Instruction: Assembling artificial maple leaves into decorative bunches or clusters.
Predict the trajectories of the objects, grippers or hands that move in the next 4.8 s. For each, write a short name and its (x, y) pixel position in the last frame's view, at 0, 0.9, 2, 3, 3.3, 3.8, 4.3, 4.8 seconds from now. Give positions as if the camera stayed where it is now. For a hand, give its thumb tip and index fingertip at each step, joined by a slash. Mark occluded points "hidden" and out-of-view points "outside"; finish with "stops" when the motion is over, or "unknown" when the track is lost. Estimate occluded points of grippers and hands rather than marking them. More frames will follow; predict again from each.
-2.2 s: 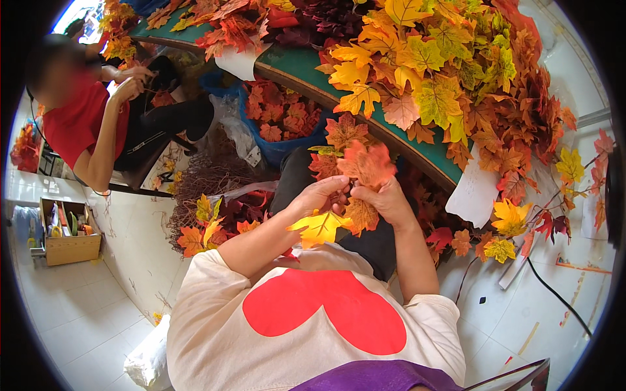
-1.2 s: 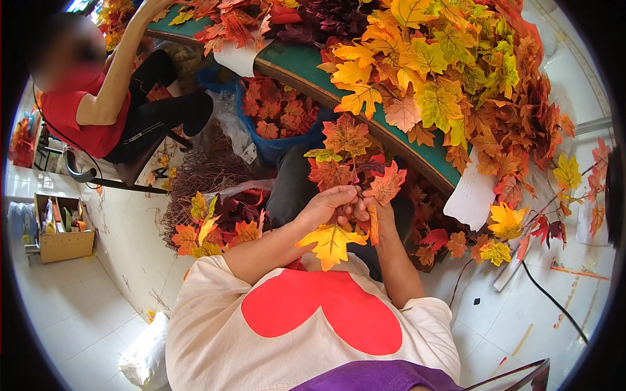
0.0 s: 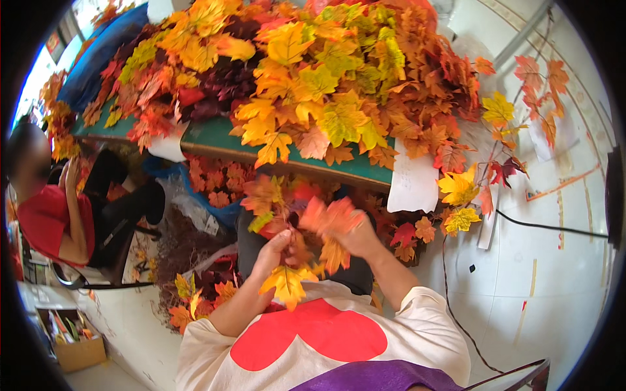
salmon and orange leaf sprig: (331, 225) (408, 123) (391, 105) (434, 104) (434, 104) hidden hidden hidden
yellow maple leaf sprig: (290, 282) (275, 270) (277, 267) (277, 268) (277, 269) (275, 269) (272, 272) (270, 272)
left hand: (286, 231)/(291, 233) (276, 225)/(282, 225) (278, 225)/(282, 229) (279, 226)/(284, 228) (278, 227)/(284, 228) (275, 224)/(281, 225) (272, 225)/(278, 227) (271, 226)/(276, 226)
right hand: (322, 231)/(319, 229) (401, 124)/(401, 115) (378, 112)/(372, 100) (424, 105)/(426, 95) (428, 103)/(433, 96) (403, 84)/(404, 60) (314, 70)/(312, 66) (308, 72)/(305, 68)

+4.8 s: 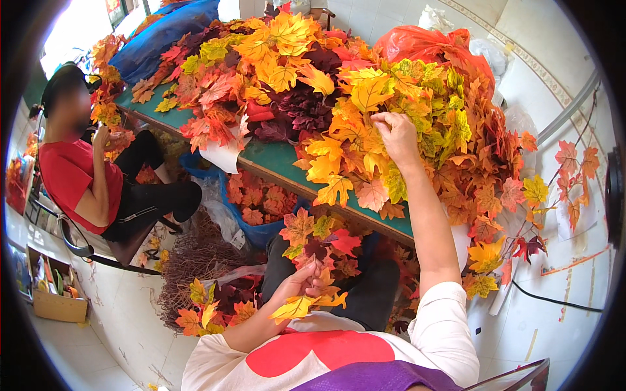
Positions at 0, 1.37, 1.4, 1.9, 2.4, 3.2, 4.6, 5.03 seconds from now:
pile of yellow and green leaves: (377, 127) (378, 118) (381, 118) (399, 113) (411, 113) (408, 113) (397, 132) (397, 132)
red and peach leaf sprig: hidden hidden hidden hidden hidden hidden (376, 60) (392, 47)
right hand: (378, 123)/(376, 118) (354, 151)/(341, 114) (358, 148)/(344, 114) (401, 136)/(386, 113) (410, 129)/(405, 111) (398, 141)/(394, 115) (387, 72)/(392, 73) (413, 46)/(412, 49)

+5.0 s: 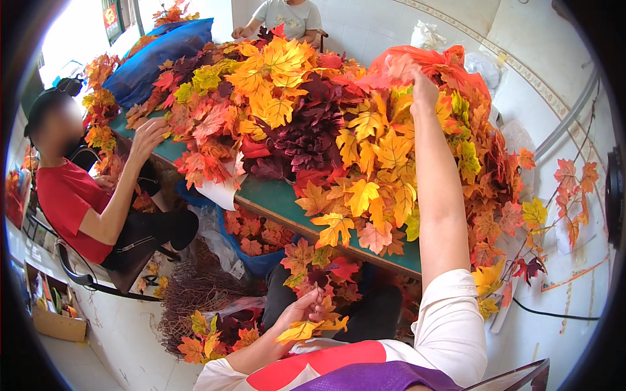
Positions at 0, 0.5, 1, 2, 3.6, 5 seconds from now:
artificial maple branch with mixed leaves: (319, 283) (322, 292) (330, 295) (336, 295) (326, 291) (333, 295)
yellow maple leaf sprig: (306, 329) (309, 337) (315, 340) (322, 336) (334, 354) (345, 352)
red and peach leaf sprig: (389, 72) (430, 102) (400, 149) hidden (416, 164) (416, 164)
orange-yellow two-leaf sprig: hidden hidden hidden (388, 135) (351, 321) (353, 318)
left hand: (314, 290)/(321, 293) (320, 295)/(325, 297) (327, 297)/(333, 298) (336, 296)/(343, 297) (340, 297)/(345, 296) (348, 310)/(352, 295)
right hand: (410, 71)/(409, 73) (455, 72)/(448, 73) (394, 122)/(409, 120) (405, 115)/(402, 104) (352, 309)/(357, 306) (359, 300)/(364, 297)

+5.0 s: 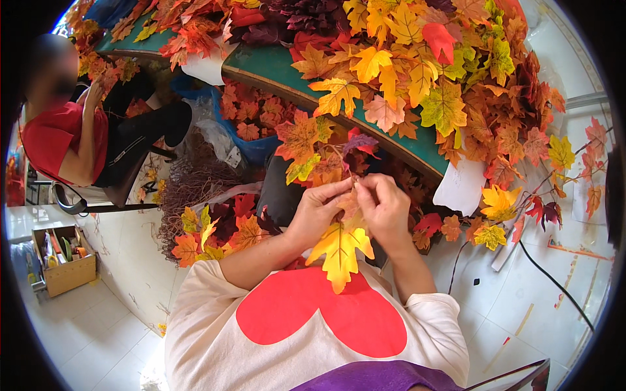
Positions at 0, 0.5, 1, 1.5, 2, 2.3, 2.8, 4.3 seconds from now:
yellow maple leaf sprig: (339, 250) (317, 223) (299, 206) (319, 224) (311, 215) (307, 214) (306, 214) (315, 188)
orange-yellow two-leaf sprig: (352, 207) (373, 202) (364, 199) (364, 198) (360, 164) (357, 161) (353, 159) (363, 132)
left hand: (347, 197)/(353, 180) (339, 192)/(353, 177) (331, 193)/(339, 193) (335, 192)/(341, 190) (333, 187)/(334, 185) (331, 186)/(333, 186) (328, 187)/(332, 185) (337, 167)/(341, 168)
right hand: (360, 186)/(366, 183) (364, 172)/(364, 173) (353, 169)/(352, 169) (360, 174)/(359, 175) (408, 110)/(434, 106) (396, 87)/(423, 86) (433, 112)/(457, 102) (443, 153)/(438, 138)

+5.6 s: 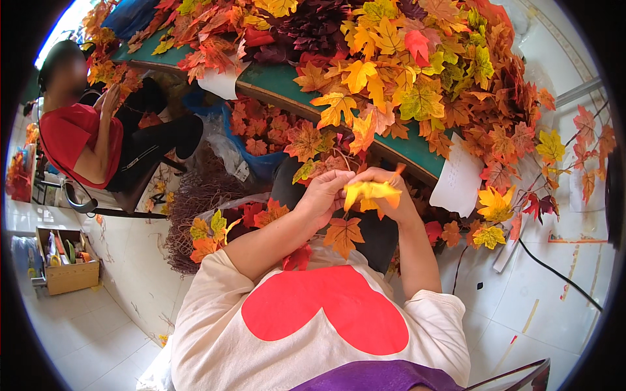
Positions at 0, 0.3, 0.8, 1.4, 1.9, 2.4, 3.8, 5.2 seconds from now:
artificial maple branch with mixed leaves: (335, 176) (333, 178) (320, 169) (323, 167) (328, 175) (325, 178) (323, 179) (317, 177)
yellow maple leaf sprig: (371, 194) (345, 208) (442, 131) outside stops
orange-yellow two-leaf sprig: (365, 134) (356, 146) (326, 142) (324, 134) (327, 135) (326, 139) (332, 120) (310, 131)
orange veined maple leaf sprig: (343, 236) (339, 240) (337, 221) (337, 226) (336, 230) (327, 235) (323, 227) (330, 213)
left hand: (347, 175)/(351, 175) (338, 174)/(338, 180) (324, 161)/(328, 160) (324, 155)/(335, 155) (327, 158)/(337, 161) (325, 165)/(338, 163) (322, 177)/(332, 161) (324, 176)/(325, 174)
right hand: (358, 190)/(354, 181) (351, 209)/(344, 198) (425, 138)/(418, 133) (453, 20)/(472, 6) (352, 171)/(349, 162) (353, 168)/(347, 160) (346, 159)/(340, 141) (330, 188)/(330, 192)

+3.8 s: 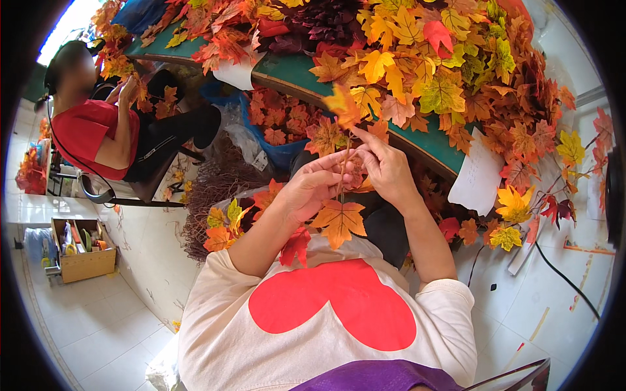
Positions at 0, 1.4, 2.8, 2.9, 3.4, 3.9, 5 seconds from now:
orange-yellow two-leaf sprig: (350, 110) (327, 122) (327, 127) (329, 128) (333, 133) stops
orange veined maple leaf sprig: (339, 220) (347, 205) outside (472, 0) (472, 0) (472, 0) hidden
small orange leaf sprig: hidden hidden hidden hidden hidden (549, 139) (370, 224)
left hand: (339, 170)/(350, 153) (342, 168)/(343, 166) (335, 161)/(338, 158) (337, 162)/(341, 159) (342, 165)/(345, 162) (342, 166)/(346, 164) (363, 170)/(370, 168)
right hand: (364, 151)/(358, 132) (347, 180)/(348, 184) (521, 51)/(502, 39) (534, 49)/(517, 38) (533, 138)/(536, 130) (543, 149)/(541, 143) (379, 189)/(382, 182)

